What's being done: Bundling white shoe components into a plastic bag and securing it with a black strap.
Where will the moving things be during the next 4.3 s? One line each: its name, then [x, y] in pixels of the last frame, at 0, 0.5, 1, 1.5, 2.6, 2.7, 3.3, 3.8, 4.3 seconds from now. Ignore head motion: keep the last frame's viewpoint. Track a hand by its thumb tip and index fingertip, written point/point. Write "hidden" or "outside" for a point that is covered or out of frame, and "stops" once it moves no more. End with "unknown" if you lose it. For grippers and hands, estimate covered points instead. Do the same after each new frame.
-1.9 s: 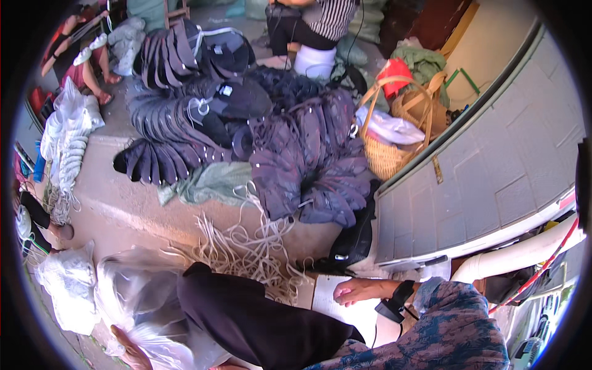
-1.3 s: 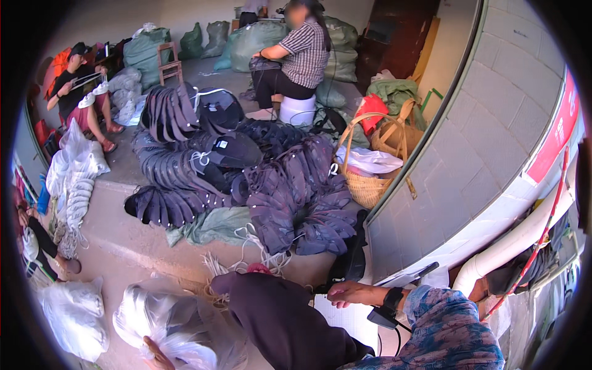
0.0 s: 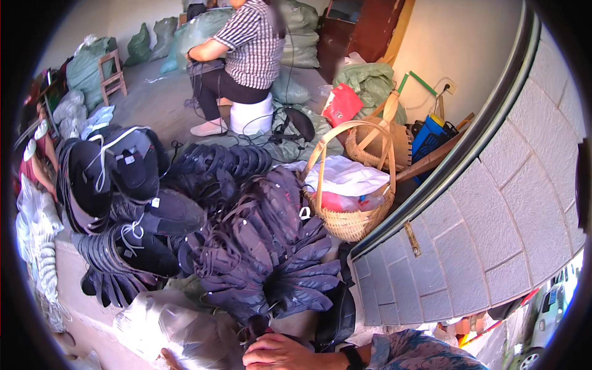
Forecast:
white plastic bag of shoe parts: [176, 333] [167, 332] [159, 338] [161, 349] [167, 341] [165, 342] [183, 364] stops
long black strap: hidden hidden hidden hidden hidden hidden hidden [201, 250] [229, 239]
left hand: [162, 363]/[163, 354] [178, 364]/[173, 355] [174, 355]/[176, 352] [186, 357]/[184, 358] [154, 357]/[163, 357] [148, 357]/[160, 360] outside outside outside
right hand: outside outside [171, 369]/[166, 361] [167, 360]/[174, 356] [157, 362]/[152, 348] [164, 361]/[156, 348] [154, 323]/[152, 317] [202, 253]/[208, 240] [260, 216]/[257, 220]

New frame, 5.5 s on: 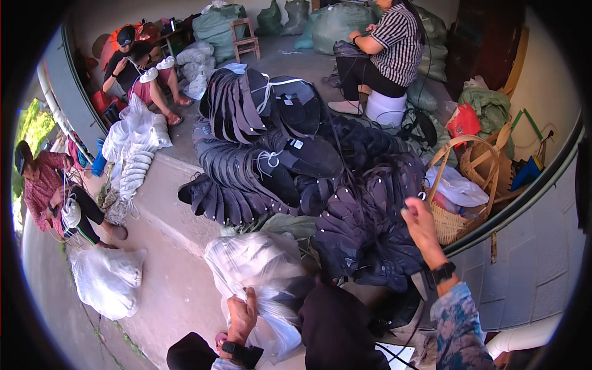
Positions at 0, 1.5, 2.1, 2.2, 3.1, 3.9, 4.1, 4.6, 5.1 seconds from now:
white plastic bag of shoe parts: [259, 285] [259, 286] [262, 283] [260, 282] [259, 282] [259, 281] [261, 280] [262, 272] [256, 257]
long black strap: [370, 215] [433, 309] [395, 233] [382, 219] [401, 233] [412, 309] [410, 310] [380, 251] [396, 278]
left hand: [251, 288]/[254, 300] [251, 284]/[253, 297] [249, 285]/[252, 297] [249, 285]/[251, 296] [247, 287]/[249, 299] [248, 285]/[250, 297] [249, 284]/[252, 294] [249, 281]/[250, 289] [238, 278]/[241, 278]
right hand: [404, 212]/[410, 202] [455, 310]/[453, 310] [395, 225]/[401, 218] [384, 207]/[391, 203] [423, 207]/[420, 206] [434, 327]/[433, 326] [426, 314]/[426, 312] [384, 238]/[387, 238] [501, 203]/[500, 208]

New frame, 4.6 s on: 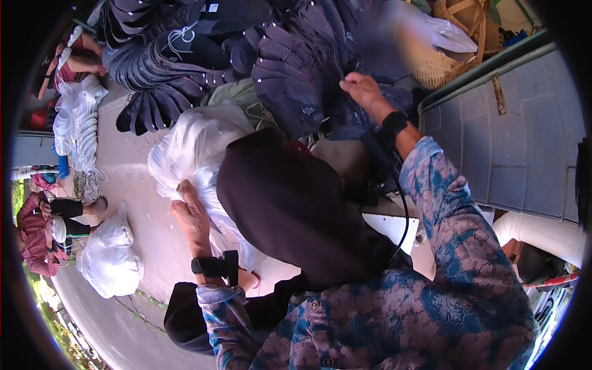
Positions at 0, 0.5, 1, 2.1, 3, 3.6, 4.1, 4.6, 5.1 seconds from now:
white plastic bag of shoe parts: [196, 165] [188, 151] [187, 146] [190, 176] [187, 259] [221, 271] [217, 274] [214, 283] [215, 289]
long black strap: [340, 97] [372, 129] [398, 159] [393, 145] [227, 199] [257, 205] [232, 205] [228, 225] [218, 225]
left hand: [183, 181]/[194, 191] [175, 184]/[185, 183] [174, 184]/[184, 183] [175, 193]/[187, 202] [194, 279]/[200, 279] [250, 276]/[252, 274] [219, 285]/[231, 277] [189, 306]/[206, 297] [187, 305]/[203, 294]
right hand: [342, 80]/[346, 81] [496, 15]/[495, 21] [406, 155]/[401, 148] [401, 128]/[397, 122] [221, 278]/[213, 265] [255, 280]/[238, 268] [245, 281]/[237, 273] [242, 283]/[239, 277] [236, 283]/[236, 280]

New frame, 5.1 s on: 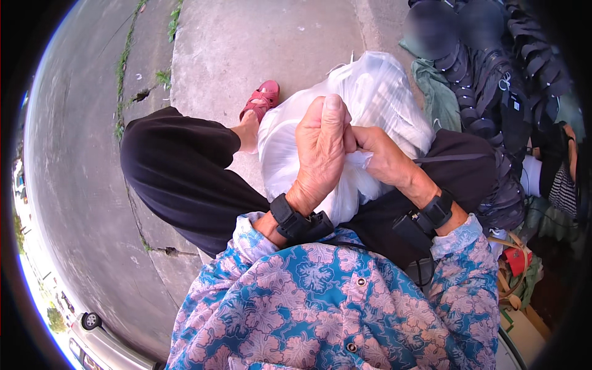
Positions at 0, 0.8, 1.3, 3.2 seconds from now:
white plastic bag of shoe parts: [344, 134] [332, 133] [325, 134] [346, 129]
long black strap: [439, 159] [431, 149] [431, 136] [561, 134]
left hand: [329, 98]/[343, 121] [364, 162]/[353, 103] [374, 154]/[375, 135] [347, 137]/[348, 133]
right hand: [343, 155]/[340, 152] [336, 164]/[342, 145] [360, 146]/[344, 132] unknown

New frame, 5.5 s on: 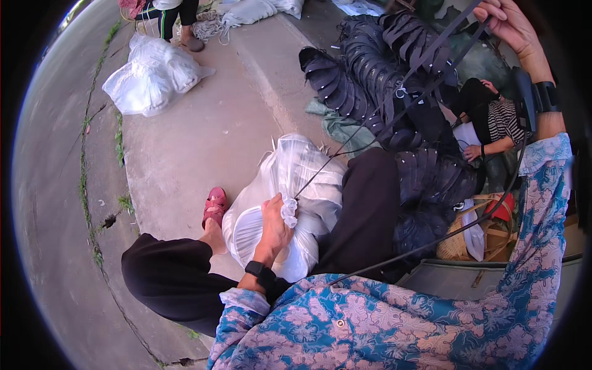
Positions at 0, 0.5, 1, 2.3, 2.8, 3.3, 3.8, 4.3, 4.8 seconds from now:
white plastic bag of shoe parts: [285, 203] [281, 204] [283, 208] [278, 215] [274, 215] [276, 213] [278, 212] stops
long black strap: [426, 63] [440, 82] [465, 124] [295, 164] [306, 169] [301, 193] [308, 191] [248, 165] [264, 198]
left hand: [288, 205]/[287, 207] [284, 210]/[284, 211] [286, 208]/[284, 212] [292, 206]/[288, 213] [292, 209]/[294, 208] [290, 207]/[291, 198] [284, 208]/[285, 204] [290, 219]/[290, 208] [286, 214]/[284, 201]

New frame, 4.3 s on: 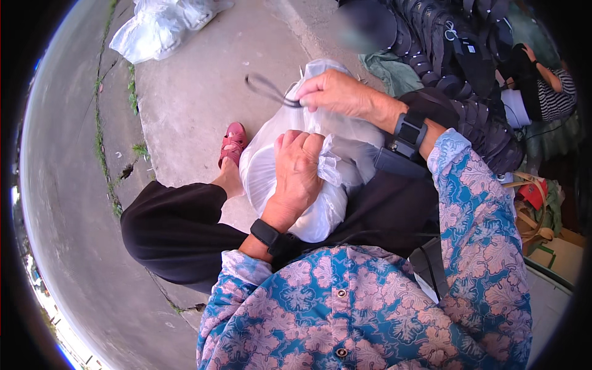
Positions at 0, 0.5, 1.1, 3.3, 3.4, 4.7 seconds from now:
white plastic bag of shoe parts: [310, 153] [311, 154] [318, 156] [321, 149] stops
long black strap: [273, 91] [292, 131] [328, 128] [299, 210] [299, 209] [363, 147]
left hand: [322, 160]/[324, 147] [317, 154]/[316, 138] [320, 147]/[318, 139] [329, 141]/[320, 144] [329, 144]/[320, 143] [331, 122]/[319, 139]
right hand: [308, 100]/[303, 101] [306, 129]/[305, 133] [325, 129]/[318, 117] [292, 172]/[301, 169] [293, 170]/[302, 169] [455, 110]/[449, 104]

